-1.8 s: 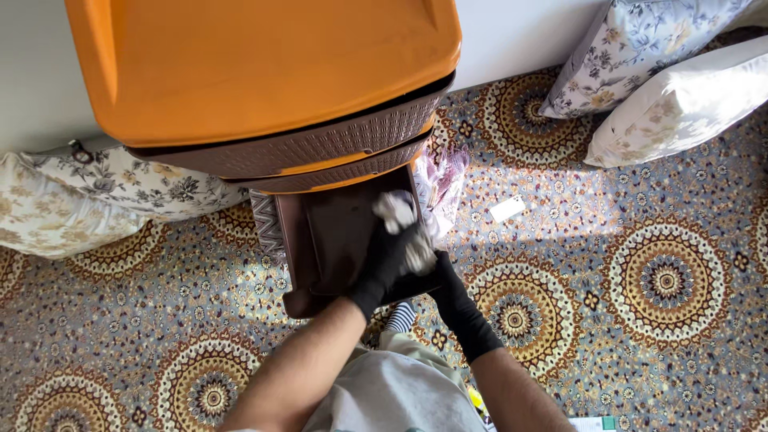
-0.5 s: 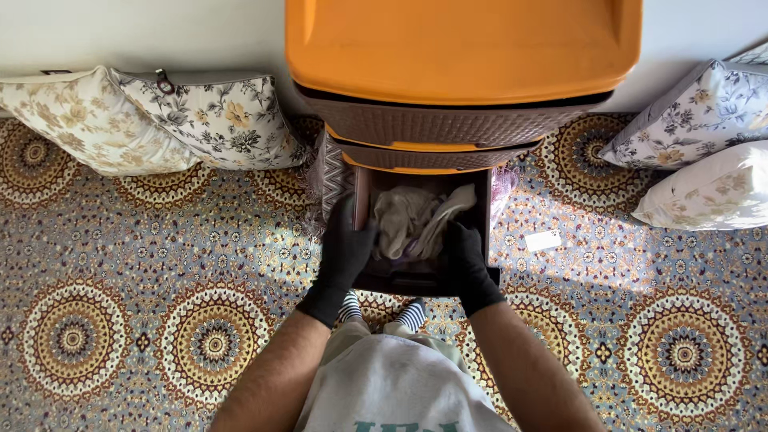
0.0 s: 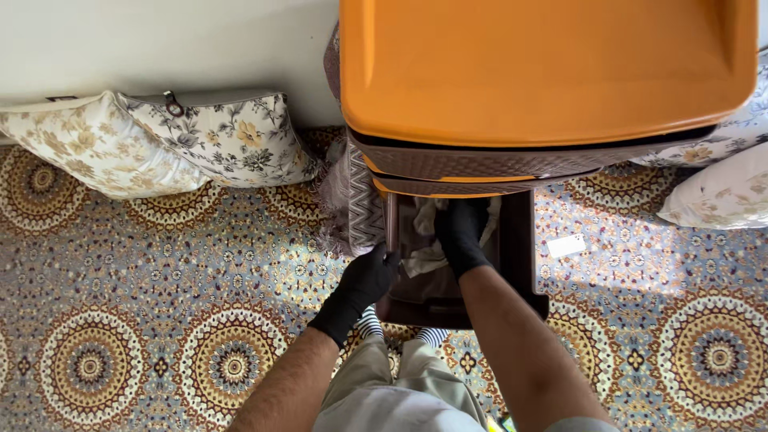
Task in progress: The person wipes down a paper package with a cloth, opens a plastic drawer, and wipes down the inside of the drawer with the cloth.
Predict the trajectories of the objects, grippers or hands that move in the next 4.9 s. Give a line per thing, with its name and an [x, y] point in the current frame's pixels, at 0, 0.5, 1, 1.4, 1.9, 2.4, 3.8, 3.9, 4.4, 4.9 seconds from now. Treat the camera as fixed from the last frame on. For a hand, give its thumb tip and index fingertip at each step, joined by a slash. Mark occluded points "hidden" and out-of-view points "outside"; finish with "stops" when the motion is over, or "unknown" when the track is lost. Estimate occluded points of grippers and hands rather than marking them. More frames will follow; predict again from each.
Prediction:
beige cleaning cloth: [432, 234] [404, 269] [414, 290] [404, 284] [456, 252] [463, 242] [415, 254] [384, 238] [402, 260] [408, 290]
left hand: [396, 255]/[384, 253] [393, 251]/[388, 255] [391, 252]/[388, 256] [391, 260]/[388, 259] [397, 252]/[389, 257] [396, 252]/[386, 258] [389, 255]/[381, 231] [386, 262]/[390, 230] [367, 245]/[382, 243] [387, 290]/[403, 259]
right hand: [435, 200]/[447, 178] [398, 255]/[400, 238] [416, 290]/[418, 281] [401, 290]/[399, 269] [450, 224]/[468, 195] [471, 259]/[462, 218] [433, 256]/[426, 238] [400, 262]/[401, 239] [426, 278]/[428, 261] [435, 291]/[446, 269]

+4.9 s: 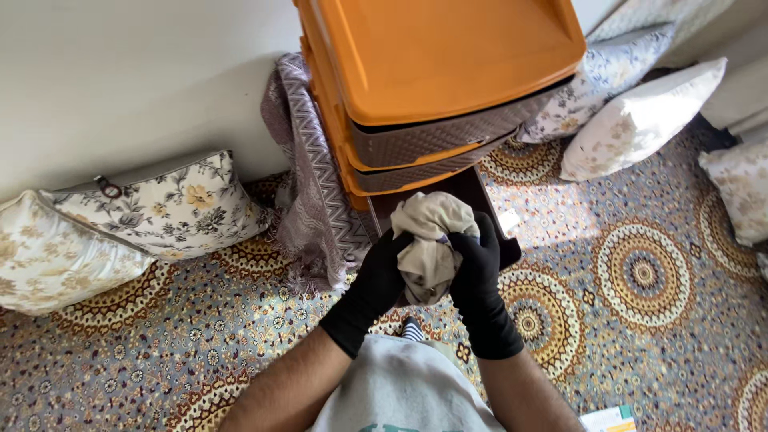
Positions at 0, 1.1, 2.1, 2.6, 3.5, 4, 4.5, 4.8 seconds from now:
beige cleaning cloth: [430, 240] [343, 233] [360, 253] [491, 226] [530, 188] [445, 199] [401, 227] [425, 268]
left hand: [411, 247]/[416, 220] [340, 233]/[343, 228] [361, 261]/[360, 254] [484, 258]/[478, 236] [388, 236]/[370, 225] [388, 229]/[378, 238] [385, 230]/[374, 234] [383, 228]/[372, 229]
right hand: [455, 227]/[454, 213] [389, 260]/[396, 237] [390, 265]/[381, 239] [503, 222]/[488, 213] [534, 192]/[527, 186] [431, 228]/[430, 191] [406, 232]/[393, 227] [425, 270]/[409, 265]

